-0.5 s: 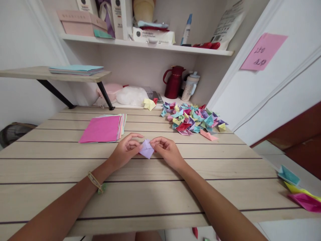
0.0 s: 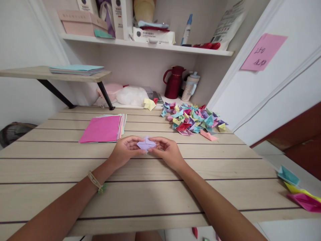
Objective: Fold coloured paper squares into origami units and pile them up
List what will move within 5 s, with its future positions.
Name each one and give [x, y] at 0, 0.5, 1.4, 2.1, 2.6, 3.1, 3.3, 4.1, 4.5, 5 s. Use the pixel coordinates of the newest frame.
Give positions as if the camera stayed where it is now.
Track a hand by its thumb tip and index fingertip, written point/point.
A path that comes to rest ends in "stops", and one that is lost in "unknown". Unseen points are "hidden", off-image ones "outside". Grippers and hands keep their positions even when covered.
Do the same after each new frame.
lavender origami unit: [146, 144] [146, 145] [149, 147] [155, 139] [155, 146] [150, 148] [149, 149] [149, 143] [145, 144] [147, 148]
left hand: [145, 152]/[143, 142] [143, 147]/[144, 147] [145, 150]/[145, 149] [145, 149]/[146, 146] [143, 147]/[144, 144] [147, 148]/[148, 148] [146, 147]/[147, 150] [146, 148]/[147, 147] [146, 149]/[142, 142] [145, 145]/[145, 140]
right hand: [150, 151]/[149, 140] [150, 150]/[147, 147] [154, 149]/[154, 149] [156, 144]/[156, 142] [159, 144]/[160, 144] [155, 143]/[155, 142] [153, 146]/[152, 143] [153, 145]/[153, 139] [152, 146]/[149, 144] [152, 145]/[151, 141]

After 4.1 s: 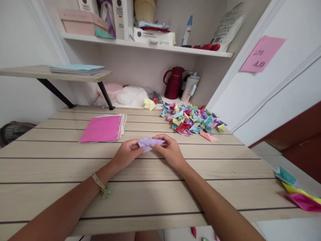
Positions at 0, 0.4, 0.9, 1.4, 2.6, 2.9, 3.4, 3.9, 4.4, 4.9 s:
lavender origami unit: [149, 143] [146, 144] [147, 148] [147, 149] [147, 145] [145, 146] [147, 150] [149, 151] [150, 147] [149, 146]
left hand: [146, 148]/[147, 147] [147, 149]/[142, 142] [145, 145]/[145, 140] [146, 148]/[147, 140] [147, 150]/[143, 137] [146, 149]/[141, 133] [145, 147]/[144, 144] [149, 153]/[150, 151] [146, 146]/[147, 149] [148, 150]/[150, 146]
right hand: [153, 145]/[153, 139] [152, 146]/[150, 144] [152, 145]/[151, 141] [151, 148]/[148, 143] [151, 149]/[149, 142] [152, 147]/[149, 145] [151, 150]/[147, 147] [154, 153]/[150, 147] [156, 146]/[151, 143] [154, 149]/[149, 144]

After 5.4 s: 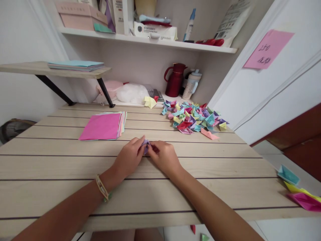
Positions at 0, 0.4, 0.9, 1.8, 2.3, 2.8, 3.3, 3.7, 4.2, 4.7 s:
left hand: [146, 147]/[149, 138] [145, 149]/[149, 143] [146, 143]/[148, 139] [145, 146]/[147, 148] [144, 139]/[143, 137] [148, 148]/[150, 144] [148, 149]/[150, 151] [147, 149]/[150, 151] [148, 152]/[148, 157] [150, 158]/[152, 154]
right hand: [150, 148]/[147, 148] [151, 148]/[148, 148] [153, 145]/[149, 141] [151, 146]/[149, 146] [150, 145]/[148, 146] [152, 143]/[151, 144] [152, 151]/[150, 140] [156, 148]/[151, 144] [156, 148]/[151, 149] [153, 150]/[150, 149]

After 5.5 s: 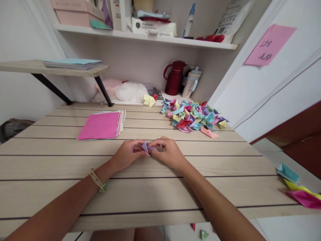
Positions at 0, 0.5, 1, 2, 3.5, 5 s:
lavender origami unit: [146, 147] [143, 143] [142, 143] [142, 142] [188, 120] [202, 134]
left hand: [149, 156]/[150, 148] [147, 145]/[145, 146] [146, 146]/[145, 146] [149, 151]/[146, 134] [110, 130]/[103, 125] [119, 128]/[115, 131]
right hand: [151, 150]/[147, 147] [148, 148]/[149, 138] [148, 147]/[147, 146] [149, 146]/[148, 144] [196, 123]/[194, 122] [156, 147]/[154, 131]

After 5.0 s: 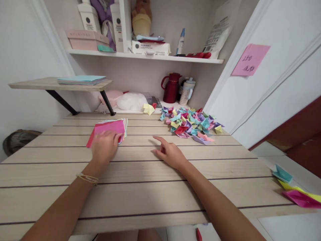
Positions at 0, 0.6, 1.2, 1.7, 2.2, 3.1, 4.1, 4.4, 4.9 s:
bright pink paper square: [107, 131] [147, 138] [145, 136] [143, 142] [143, 139] [141, 137] [137, 135] [138, 133] [143, 137]
left hand: [122, 135]/[119, 138] [136, 142]/[127, 131] [139, 142]/[129, 131] [137, 142]/[127, 131] [141, 145]/[139, 137] [141, 146]/[137, 142] [141, 145]/[132, 133] [142, 143]/[142, 147] [140, 144]/[142, 136]
right hand: [156, 152]/[154, 137] [160, 141]/[159, 144] [156, 145]/[160, 131] [152, 156]/[149, 140] [151, 153]/[150, 144] [152, 148]/[153, 144] [151, 146]/[150, 143] [152, 143]/[153, 143] [148, 153]/[147, 136]

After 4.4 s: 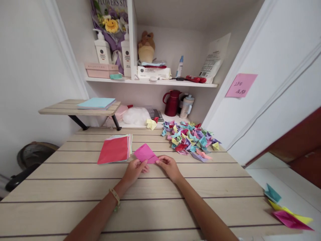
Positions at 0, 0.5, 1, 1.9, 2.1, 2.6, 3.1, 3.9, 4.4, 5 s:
bright pink paper square: [145, 154] [150, 158] [149, 153] [150, 155] [150, 156] [152, 160] [152, 162] [146, 167] [151, 161] [151, 161]
left hand: [148, 162]/[147, 164] [147, 163]/[147, 154] [147, 161]/[147, 155] [146, 159]/[144, 152] [145, 158]/[146, 157] [145, 159]/[147, 161] [146, 160]/[147, 161] [145, 158]/[143, 153] [146, 163]/[147, 160] [146, 160]/[145, 160]
right hand: [157, 162]/[157, 161] [153, 171]/[152, 155] [153, 163]/[154, 156] [154, 160]/[152, 160] [155, 159]/[152, 159] [156, 159]/[157, 164] [156, 161]/[153, 158] [154, 168]/[150, 165] [154, 166]/[153, 162] [154, 164]/[155, 159]

